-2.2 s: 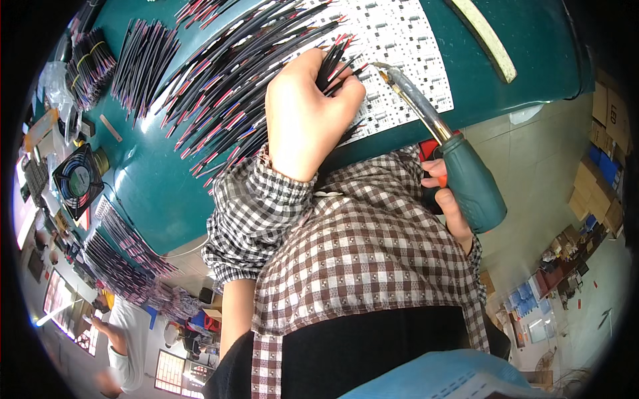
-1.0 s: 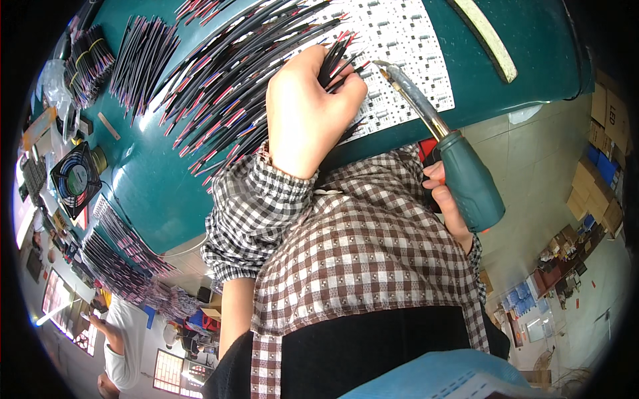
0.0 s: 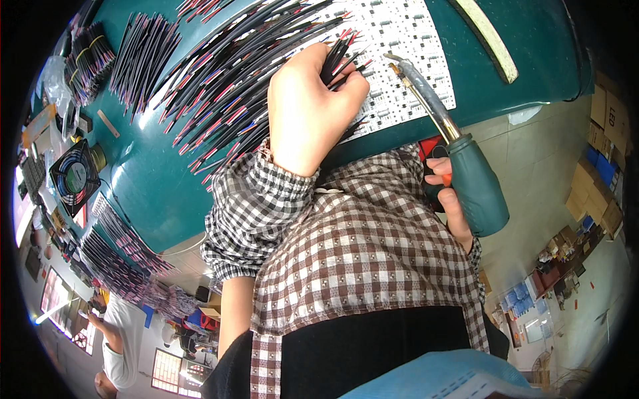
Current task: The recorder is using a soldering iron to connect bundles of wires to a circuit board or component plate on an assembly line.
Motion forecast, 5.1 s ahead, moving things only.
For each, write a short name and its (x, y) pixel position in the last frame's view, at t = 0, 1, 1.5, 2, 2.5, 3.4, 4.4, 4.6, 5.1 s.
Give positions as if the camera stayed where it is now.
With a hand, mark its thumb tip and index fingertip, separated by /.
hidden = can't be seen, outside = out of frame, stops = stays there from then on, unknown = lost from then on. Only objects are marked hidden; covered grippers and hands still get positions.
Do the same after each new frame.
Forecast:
green soldering gun: (466, 160) (461, 153) (459, 151) (466, 156) (469, 152) (458, 146) (471, 148) (482, 126) (496, 126)
small bunch of black wires with red tips: (333, 63) (336, 59) (336, 57) (336, 58) (342, 57) (344, 62) (333, 60) (346, 60) (275, 56)
left hand: (353, 75)/(341, 71) (353, 71)/(339, 70) (353, 70)/(339, 69) (352, 70)/(338, 70) (356, 69)/(339, 67) (357, 69)/(338, 65) (350, 62)/(329, 56) (360, 67)/(344, 64) (282, 58)/(290, 33)
right hand: (429, 191)/(455, 144) (425, 189)/(452, 141) (424, 186)/(448, 142) (426, 187)/(453, 137) (431, 183)/(459, 134) (421, 181)/(448, 133) (430, 188)/(450, 139) (468, 150)/(453, 135) (486, 147)/(468, 128)

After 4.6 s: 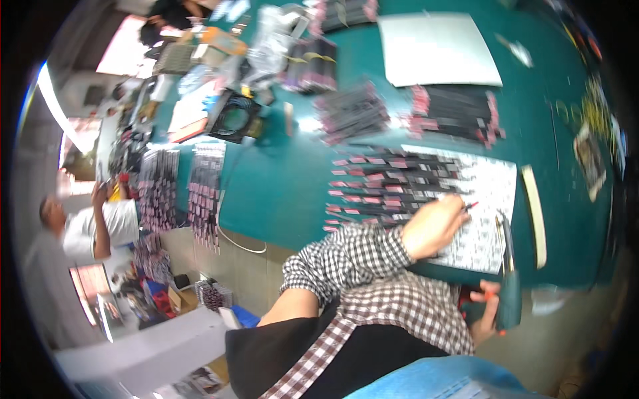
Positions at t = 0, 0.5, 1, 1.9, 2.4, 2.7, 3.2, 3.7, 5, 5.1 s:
green soldering gun: (509, 284) (515, 302) (513, 284) hidden hidden hidden (550, 255) (545, 252) (518, 250) (515, 255)
small bunch of black wires with red tips: (459, 210) (439, 190) (423, 158) (396, 136) (395, 137) (397, 144) (355, 132) (388, 160) (453, 227) (455, 232)
left hand: (464, 219)/(457, 212) (442, 193)/(453, 184) (434, 160)/(445, 157) (406, 133)/(413, 130) (402, 132)/(410, 127) (403, 139)/(417, 134) (355, 119)/(375, 115) (408, 143)/(413, 139) (466, 240)/(464, 231) (468, 244)/(465, 234)
right hand: (493, 296)/(489, 285) (505, 299)/(500, 284) (504, 294)/(496, 279) (553, 289)/(550, 259) (561, 259)/(556, 234) (564, 260)/(563, 236) (555, 262)/(550, 231) (553, 259)/(545, 228) (490, 244)/(509, 228) (482, 242)/(498, 230)

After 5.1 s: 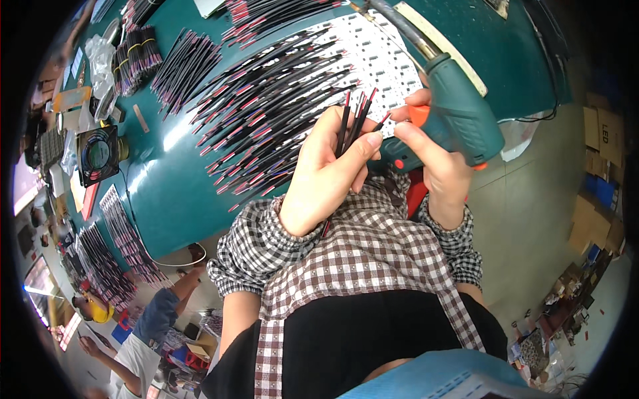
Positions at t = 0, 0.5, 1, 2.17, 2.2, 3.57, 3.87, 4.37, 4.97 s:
green soldering gun: (449, 85) (453, 97) (410, 75) (557, 116) (558, 115) outside stops
small bunch of black wires with red tips: (350, 132) (361, 145) (349, 142) (170, 151) (174, 143) (218, 171) (231, 218) (233, 222) (247, 238)
left hand: (379, 137)/(370, 127) (390, 144)/(383, 131) (377, 138)/(372, 131) (174, 136)/(182, 129) (179, 131)/(187, 126) (217, 186)/(244, 172) (232, 245)/(256, 236) (234, 251)/(255, 243) (243, 261)/(261, 256)
right hand: (401, 125)/(417, 95) (403, 127)/(421, 99) (397, 122)/(414, 100) (553, 123)/(538, 93) (553, 120)/(538, 92) (440, 55)/(436, 54) (188, 173)/(199, 183) (183, 185)/(199, 189) (179, 196)/(187, 199)

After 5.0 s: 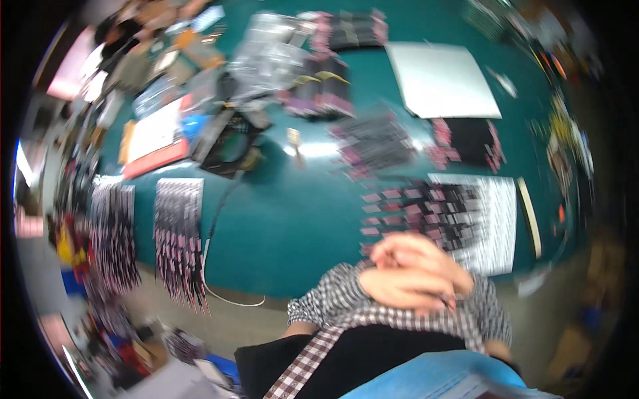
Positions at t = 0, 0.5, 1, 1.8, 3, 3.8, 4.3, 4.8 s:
green soldering gun: (559, 207) (559, 207) (563, 209) (577, 275) (513, 294) (505, 298) (515, 295) (515, 293)
small bunch of black wires with red tips: (442, 299) (460, 286) (470, 248) (470, 239) (474, 235) stops
left hand: (435, 313)/(447, 311) (466, 299)/(472, 290) (484, 262)/(480, 255) (472, 250)/(469, 244) (472, 246)/(469, 243) stops
right hand: (397, 256)/(382, 257) (464, 260)/(436, 264) (554, 223)/(553, 231) (573, 274)/(572, 262) (497, 314)/(488, 308) (477, 320)/(489, 305) (500, 313)/(493, 302) (499, 313)/(492, 303)

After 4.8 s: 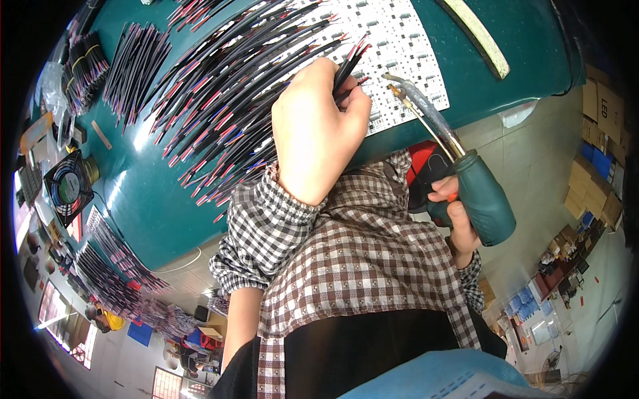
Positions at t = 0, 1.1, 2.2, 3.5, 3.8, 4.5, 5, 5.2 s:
green soldering gun: (473, 175) (464, 171) (470, 170) (477, 169) (476, 169) (460, 163) (453, 163) (469, 169)
small bunch of black wires with red tips: (344, 72) (347, 70) (350, 76) (346, 76) (349, 85) stops
right hand: (454, 204)/(443, 179) (440, 198)/(436, 183) (446, 200)/(438, 184) (459, 195)/(448, 165) (457, 203)/(444, 177) (436, 196)/(434, 173) (420, 196)/(438, 163) (445, 199)/(438, 171)

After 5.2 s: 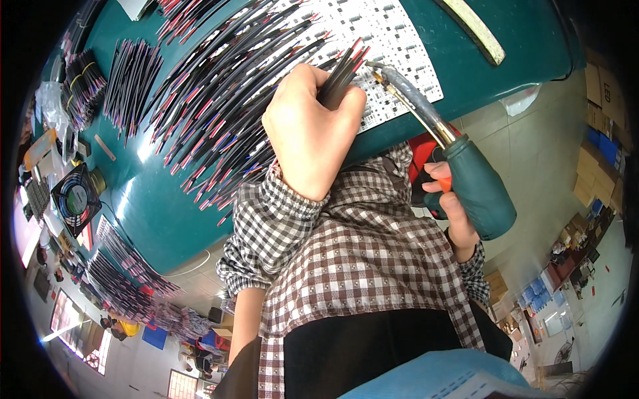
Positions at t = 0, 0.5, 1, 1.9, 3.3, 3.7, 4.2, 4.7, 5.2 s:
green soldering gun: (467, 162) (493, 160) (497, 172) (488, 178) (458, 176) (455, 175) (464, 180) (461, 178) (458, 176)
small bunch of black wires with red tips: (337, 82) (294, 74) (316, 102) (328, 104) (331, 95) (331, 96) (332, 99) (330, 92) (330, 90)
left hand: (348, 93)/(327, 88) (300, 83)/(296, 75) (339, 110)/(329, 106) (342, 110)/(336, 111) (346, 106)/(331, 107) (344, 107)/(329, 107) (343, 110)/(327, 105) (343, 104)/(327, 110) (345, 105)/(330, 111)
right hand: (443, 194)/(435, 164) (478, 190)/(467, 155) (484, 197)/(474, 159) (474, 204)/(464, 166) (437, 204)/(429, 194) (424, 208)/(429, 192) (444, 207)/(436, 175) (440, 210)/(433, 187) (436, 206)/(430, 190)

